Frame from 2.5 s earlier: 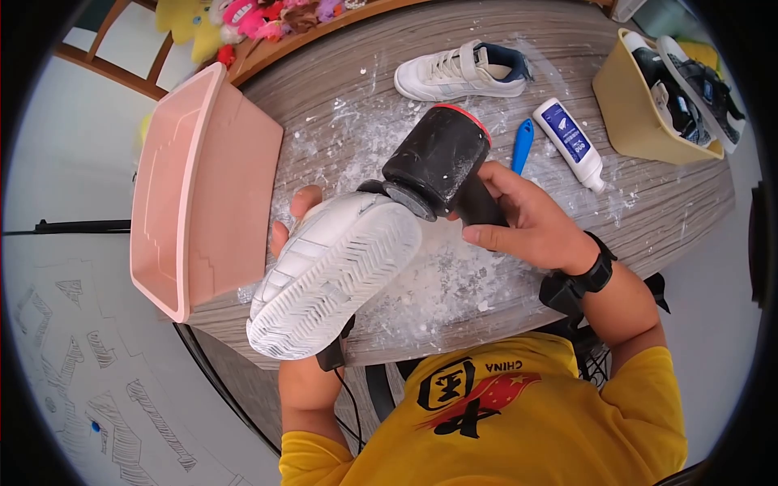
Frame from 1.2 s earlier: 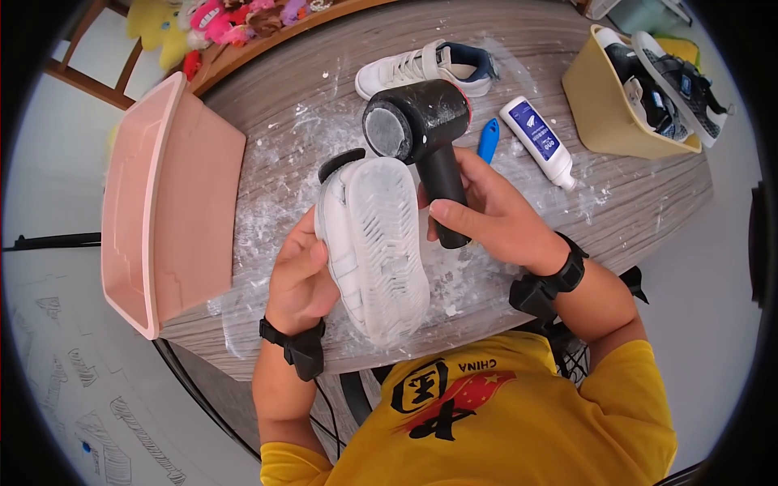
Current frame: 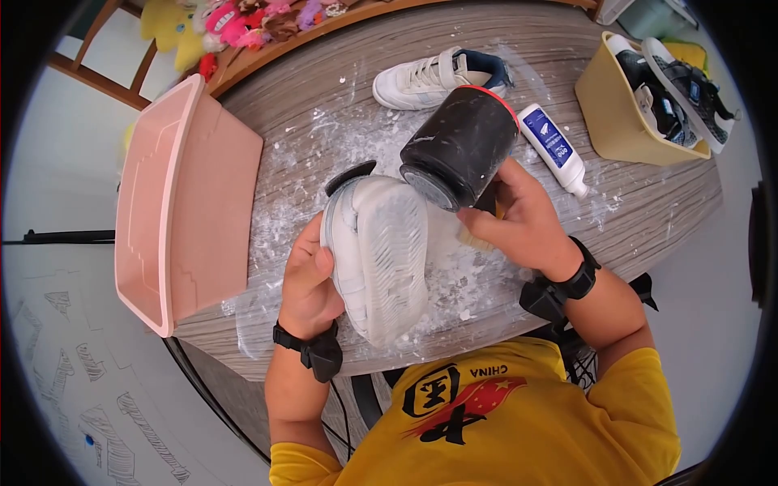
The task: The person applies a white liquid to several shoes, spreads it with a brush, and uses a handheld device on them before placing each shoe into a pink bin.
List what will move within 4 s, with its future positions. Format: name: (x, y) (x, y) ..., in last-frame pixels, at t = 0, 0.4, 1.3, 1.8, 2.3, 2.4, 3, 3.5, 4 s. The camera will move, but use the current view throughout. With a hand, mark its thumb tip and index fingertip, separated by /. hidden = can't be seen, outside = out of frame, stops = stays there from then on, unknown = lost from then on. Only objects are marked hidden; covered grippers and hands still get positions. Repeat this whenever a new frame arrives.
white sneaker with blue heel: (376, 255) (379, 242) (343, 212) (333, 202) (323, 180) (319, 181) (312, 187) (315, 193) (320, 198)
black handheld device with red cap: (462, 148) (456, 143) (425, 166) (428, 158) (445, 132) (447, 132) (454, 125) (456, 123) (450, 122)
left hand: (321, 250)/(356, 202) (346, 257)/(353, 223) (273, 231)/(305, 183) (257, 207)/(295, 169) (272, 217)/(288, 170) (272, 221)/(286, 169) (296, 240)/(289, 179) (338, 246)/(318, 187) (364, 250)/(358, 207)
right hand: (464, 215)/(455, 159) (474, 207)/(463, 156) (465, 228)/(446, 173) (455, 225)/(448, 174) (455, 197)/(454, 163) (455, 194)/(453, 163) (459, 188)/(457, 155) (461, 184)/(462, 150) (457, 197)/(465, 149)

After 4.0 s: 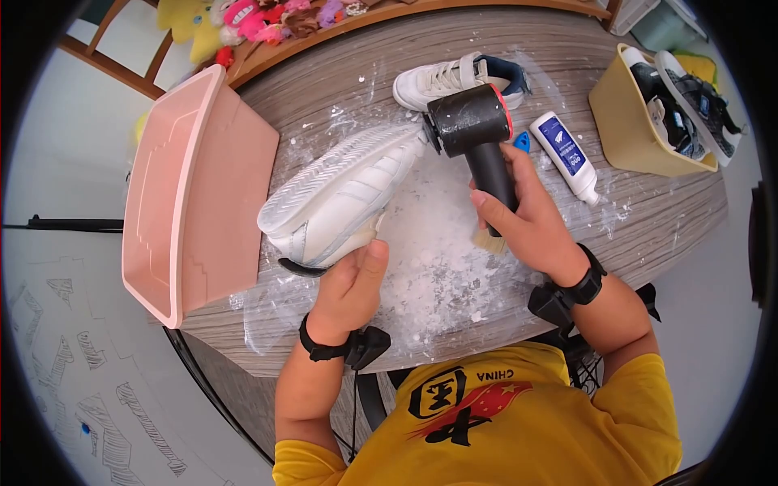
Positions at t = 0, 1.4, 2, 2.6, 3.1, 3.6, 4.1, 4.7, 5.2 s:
white sneaker with blue heel: (340, 194) (390, 227) (387, 229) (350, 193) (304, 167) (308, 171) (331, 201) (370, 244) (392, 258)
black handheld device with red cap: (472, 126) (449, 177) (442, 163) (427, 196) (423, 209) (450, 191) (449, 179) (455, 163) (467, 147)
left hand: (383, 248)/(377, 206) (374, 245)/(359, 222) (374, 236)/(357, 209) (331, 207)/(321, 180) (272, 196)/(284, 174) (266, 197)/(284, 170) (273, 205)/(303, 167) (286, 228)/(335, 190) (350, 259)/(364, 231)
right hand: (476, 199)/(484, 153) (471, 236)/(481, 170) (480, 220)/(479, 164) (476, 234)/(461, 189) (475, 234)/(459, 190) (488, 226)/(485, 178) (476, 236)/(476, 181) (482, 220)/(467, 176) (503, 192)/(476, 164)

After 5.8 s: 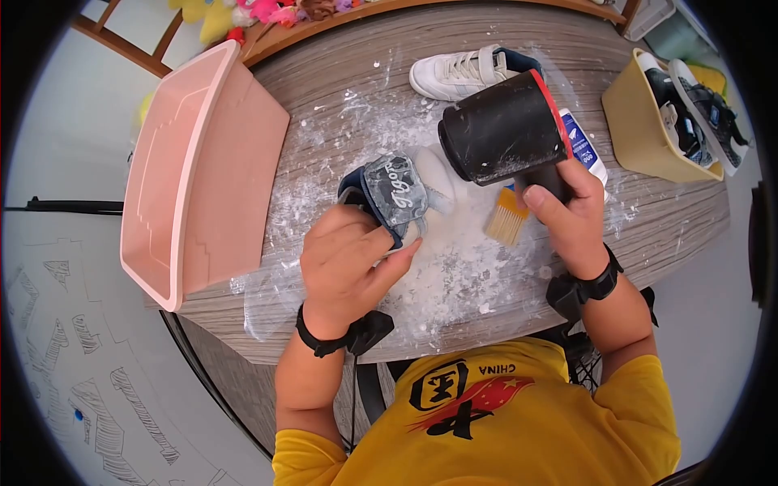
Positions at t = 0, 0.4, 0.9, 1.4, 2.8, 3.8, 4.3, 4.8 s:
white sneaker with blue heel: (396, 194) (375, 177) (341, 164) (326, 169) (409, 267) (401, 192) stops
black handheld device with red cap: (506, 131) (491, 151) (445, 239) (452, 265) (497, 264) (536, 87) (498, 103) (506, 114)
left hand: (407, 242)/(390, 234) (393, 223)/(384, 216) (354, 209)/(334, 194) (284, 198)/(288, 167) (361, 217)/(396, 204) (405, 246)/(399, 224) (394, 251)/(401, 241) (399, 250)/(411, 233)
right hand: (520, 196)/(519, 146) (509, 210)/(513, 154) (481, 245)/(459, 207) (488, 239)/(460, 228) (496, 228)/(471, 216) (535, 161)/(524, 122) (549, 163)/(549, 129) (580, 188)/(596, 151)

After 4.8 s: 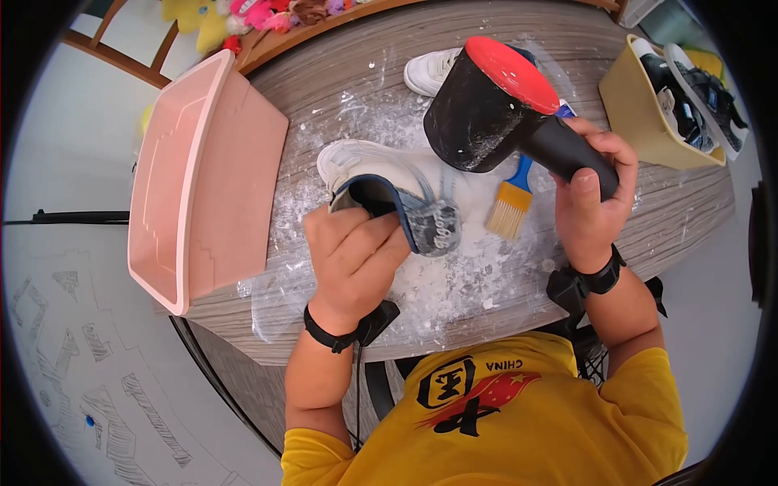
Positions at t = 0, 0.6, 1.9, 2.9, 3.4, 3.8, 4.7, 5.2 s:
white sneaker with blue heel: (395, 188) (341, 157) (86, 307) (120, 260) (184, 274) (154, 244) (117, 217) (128, 224)
black handheld device with red cap: (496, 107) (449, 174) (415, 223) (408, 226) (408, 222) (404, 231) (406, 230) (407, 224)
pink plastic bin: (202, 180) (202, 180) (202, 180) (202, 180) (234, 186) (212, 180) (198, 162) (201, 163)
left hand: (397, 248)/(408, 230) (361, 201)/(349, 199) (106, 352)/(93, 342) (169, 276)/(170, 260) (238, 320)/(251, 281) (194, 277)/(200, 248) (161, 234)/(165, 228) (165, 250)/(166, 254)
right hand: (575, 178)/(591, 140) (493, 230)/(502, 185) (479, 246)/(461, 209) (471, 245)/(455, 212) (472, 241)/(456, 207) (470, 244)/(452, 213) (469, 244)/(452, 213) (466, 239)/(450, 207)

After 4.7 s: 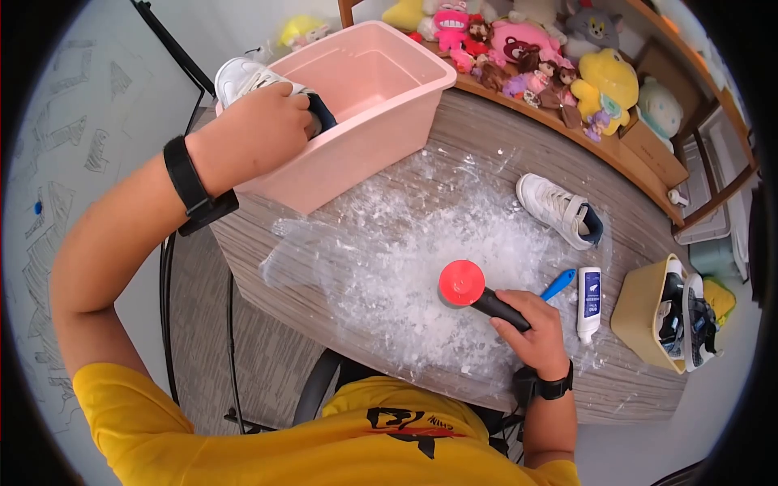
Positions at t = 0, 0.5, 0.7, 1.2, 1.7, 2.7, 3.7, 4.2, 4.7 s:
white sneaker with blue heel: (270, 90) (263, 103) (276, 115) (334, 194) (347, 202) (291, 269) (293, 209) stops
black handheld device with red cap: (464, 286) (458, 272) (460, 272) (465, 272) (468, 277) hidden (496, 277) (502, 284) (502, 266)
pink plastic bin: (344, 112) (342, 112) (340, 111) (357, 184) (363, 223) (369, 214) (413, 197) (368, 200) (346, 168)
left hand: (284, 137)/(289, 135) (267, 150)/(263, 153) (281, 160)/(279, 161) (323, 252)/(354, 241) (387, 174)/(403, 153) (341, 258)/(332, 243) (363, 265)/(392, 224) (346, 411)/(371, 326) (334, 361)/(358, 278)

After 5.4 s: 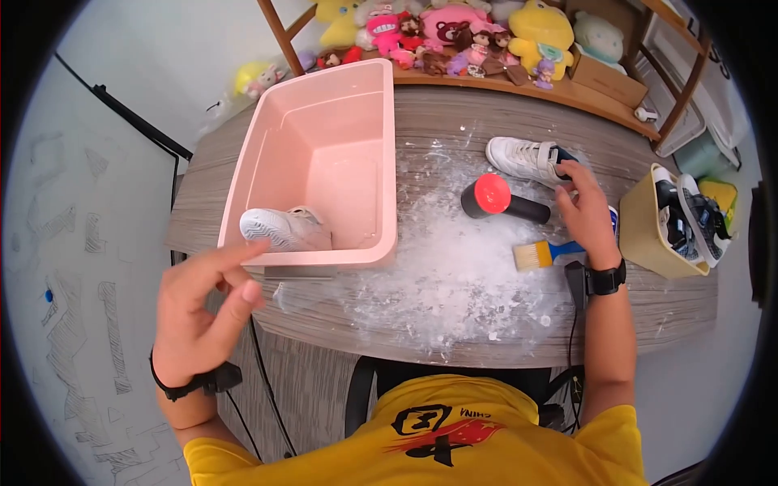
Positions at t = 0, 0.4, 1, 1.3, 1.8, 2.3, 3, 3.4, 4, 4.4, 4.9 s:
white sneaker with blue heel: (530, 160) (528, 161) (500, 236) (484, 231) (464, 237) (483, 238) (495, 305) stops
blue-handled paintbrush: (550, 253) (550, 253) (550, 253) (550, 253) (550, 253) (554, 244) (559, 243) (542, 273) (556, 235) (557, 237) (581, 257)
left hand: (258, 290)/(266, 253) (391, 353)/(412, 330) (491, 233)/(499, 207) (472, 252)/(489, 228) (452, 257)/(476, 226) (462, 252)/(472, 215) (474, 304)/(465, 290) stops
right hand: (558, 192)/(561, 169) (554, 183)/(557, 170) (551, 241)/(523, 238) (532, 240)/(507, 249) (565, 233)/(570, 215) (571, 259)/(577, 243) (595, 216)/(588, 199) (552, 250)/(554, 231) (574, 213)/(575, 203) (567, 231)/(562, 222) (604, 222)/(585, 220)

